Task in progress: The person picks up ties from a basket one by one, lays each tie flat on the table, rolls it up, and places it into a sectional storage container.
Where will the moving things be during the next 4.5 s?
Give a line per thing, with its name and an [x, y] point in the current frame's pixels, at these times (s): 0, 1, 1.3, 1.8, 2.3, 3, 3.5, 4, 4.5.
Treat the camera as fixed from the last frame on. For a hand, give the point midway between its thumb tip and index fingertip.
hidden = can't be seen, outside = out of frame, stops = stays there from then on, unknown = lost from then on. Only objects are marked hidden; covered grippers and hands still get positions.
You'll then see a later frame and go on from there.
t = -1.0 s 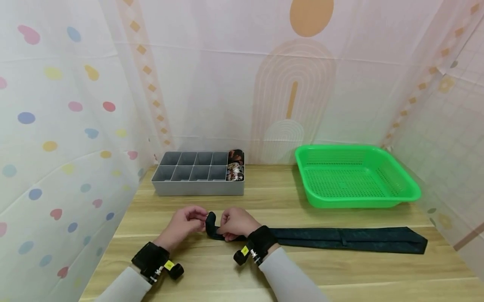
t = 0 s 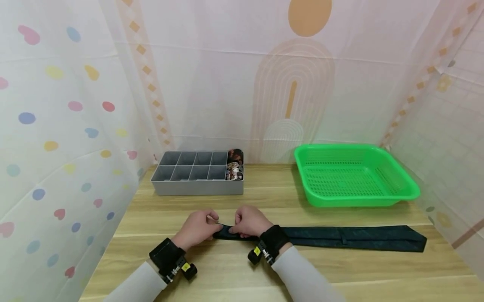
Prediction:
dark green necktie: [318, 237] [321, 236] [323, 237] [324, 237] [327, 237] stops
left hand: [210, 223] [218, 224] [221, 225] [221, 228] [235, 229] [236, 234] stops
right hand: [223, 229] [225, 226] [227, 224] [230, 227] [240, 226] [245, 230] [240, 227] [239, 230] [243, 232]

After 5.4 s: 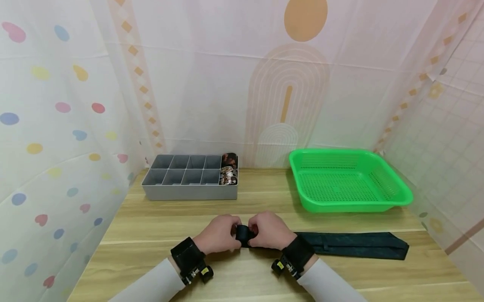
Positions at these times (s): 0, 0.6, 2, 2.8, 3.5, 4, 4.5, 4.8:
dark green necktie: [321, 243] [320, 244] [314, 239] [312, 238] [309, 235] stops

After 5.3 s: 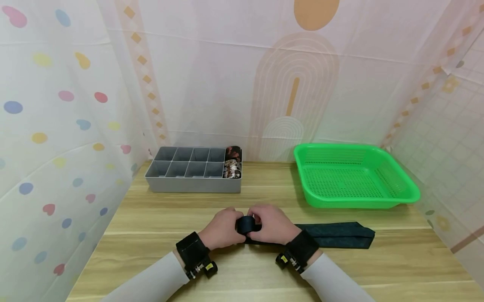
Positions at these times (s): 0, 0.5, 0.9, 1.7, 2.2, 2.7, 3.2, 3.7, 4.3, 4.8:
dark green necktie: [309, 230] [248, 227] stops

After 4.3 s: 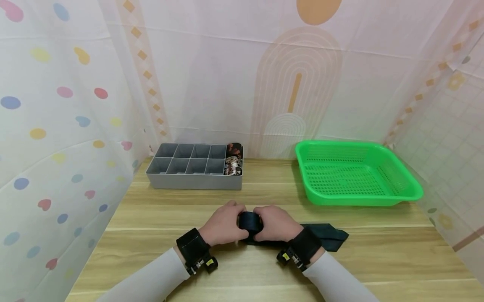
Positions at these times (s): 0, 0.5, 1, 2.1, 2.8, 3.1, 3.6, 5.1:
right hand: [244, 230] [243, 231] [236, 226] [241, 228] [239, 228] [233, 221] [240, 218] [236, 226]

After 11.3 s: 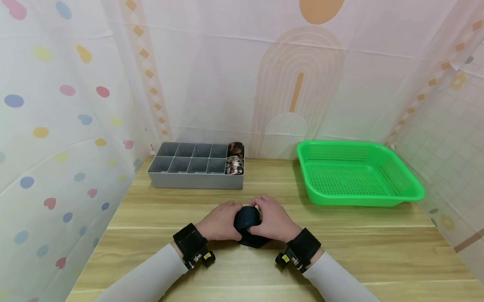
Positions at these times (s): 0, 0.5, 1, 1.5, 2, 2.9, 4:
dark green necktie: [247, 221] [247, 218] [248, 220] [248, 219] [247, 210] [242, 204] [222, 159]
left hand: [232, 225] [232, 216] [236, 221] [239, 213] [234, 204] [230, 197] [208, 155]
right hand: [239, 218] [242, 223] [241, 228] [241, 224] [241, 205] [241, 203] [243, 201]

